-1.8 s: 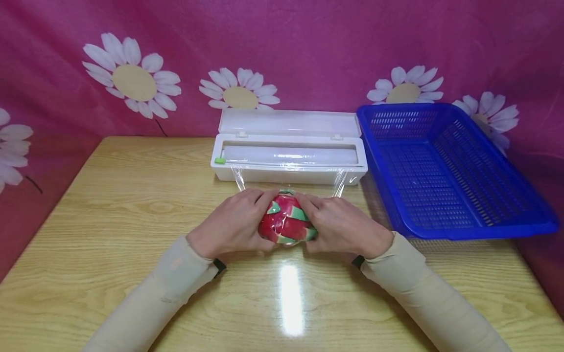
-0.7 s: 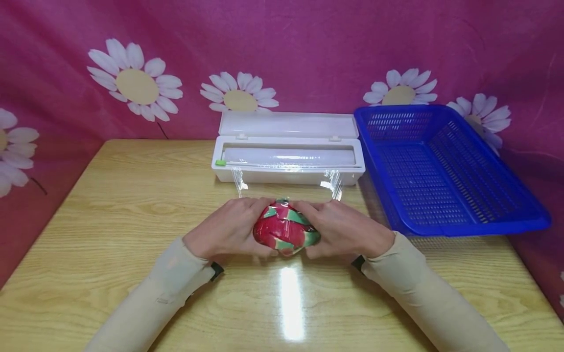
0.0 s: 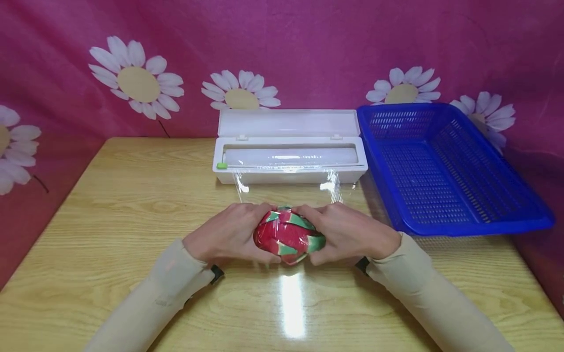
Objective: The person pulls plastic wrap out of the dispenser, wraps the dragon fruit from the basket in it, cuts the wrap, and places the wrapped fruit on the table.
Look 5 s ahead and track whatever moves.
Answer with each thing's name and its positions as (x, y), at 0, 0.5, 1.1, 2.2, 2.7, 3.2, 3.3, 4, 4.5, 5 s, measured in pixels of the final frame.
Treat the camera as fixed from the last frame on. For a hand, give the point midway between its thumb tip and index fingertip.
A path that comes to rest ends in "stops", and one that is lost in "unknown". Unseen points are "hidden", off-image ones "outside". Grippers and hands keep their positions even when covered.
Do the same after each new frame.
red and green dragon fruit: (288, 234) (289, 235) (289, 229) (289, 221) (289, 221) (289, 218) (290, 217) (290, 212) (288, 207) (285, 203)
left hand: (284, 232) (284, 233) (283, 227) (281, 221) (268, 220) (259, 215) (260, 213) (262, 204) (263, 196) (264, 197)
right hand: (304, 232) (304, 233) (306, 228) (304, 219) (315, 217) (315, 212) (316, 211) (318, 207) (314, 202) (309, 203)

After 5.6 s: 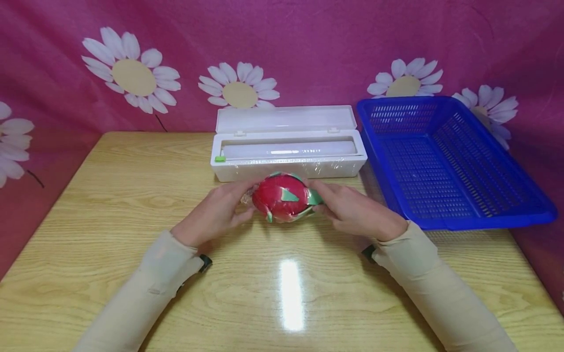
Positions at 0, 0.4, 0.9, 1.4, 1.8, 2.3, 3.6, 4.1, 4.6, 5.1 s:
left hand: (264, 193) (265, 196) (263, 198) (265, 201) (263, 197) (250, 181) (231, 153) (232, 153) (230, 154) (232, 158)
right hand: (311, 195) (313, 194) (313, 194) (313, 193) (313, 196) (313, 187) (270, 141) (264, 137) (257, 138) (249, 140)

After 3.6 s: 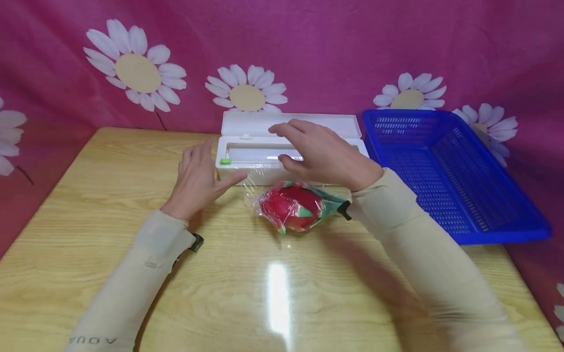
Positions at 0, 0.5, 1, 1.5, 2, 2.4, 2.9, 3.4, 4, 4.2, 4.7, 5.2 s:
left hand: (236, 156) (237, 156) (235, 156) (236, 161) (235, 166) (233, 169) stops
right hand: (280, 147) (274, 142) (267, 143) (258, 144) (249, 147) (242, 150) (231, 160) (229, 165) (226, 166) (228, 165) (234, 163) (237, 161)

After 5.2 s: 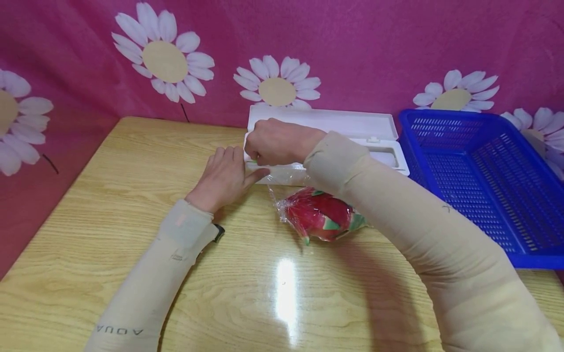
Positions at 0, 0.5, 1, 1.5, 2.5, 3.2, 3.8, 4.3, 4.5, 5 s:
green slide cutter: (260, 157) (268, 157) (275, 158) (279, 158) (290, 158) (300, 159) (306, 159) (313, 160) (315, 160) (321, 160)
right hand: (264, 159) (276, 160) (281, 162) (284, 164) (295, 163) (305, 165) (311, 167) (318, 167) (320, 167) (324, 167)

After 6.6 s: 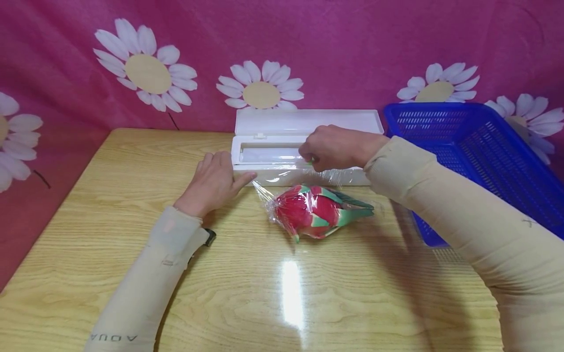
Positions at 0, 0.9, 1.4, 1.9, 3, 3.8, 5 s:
green slide cutter: (314, 159) (320, 160) (329, 159) (337, 159) (353, 159) (355, 159) (374, 160)
right hand: (317, 165) (323, 166) (334, 164) (342, 164) (356, 166) (359, 166) (379, 165)

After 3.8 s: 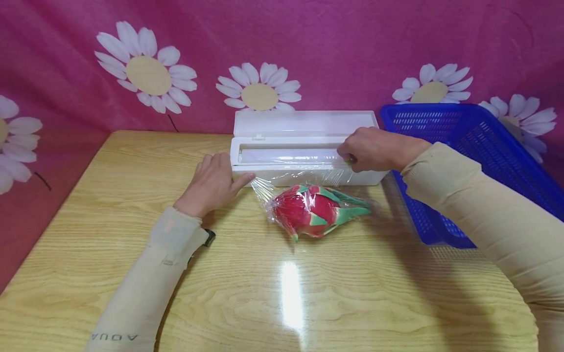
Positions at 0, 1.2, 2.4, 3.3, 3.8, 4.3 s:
green slide cutter: (352, 158) (370, 160) (373, 160) (376, 160) (377, 159) hidden
right hand: (355, 165) (375, 165) (378, 164) (377, 158) (378, 159) (379, 164)

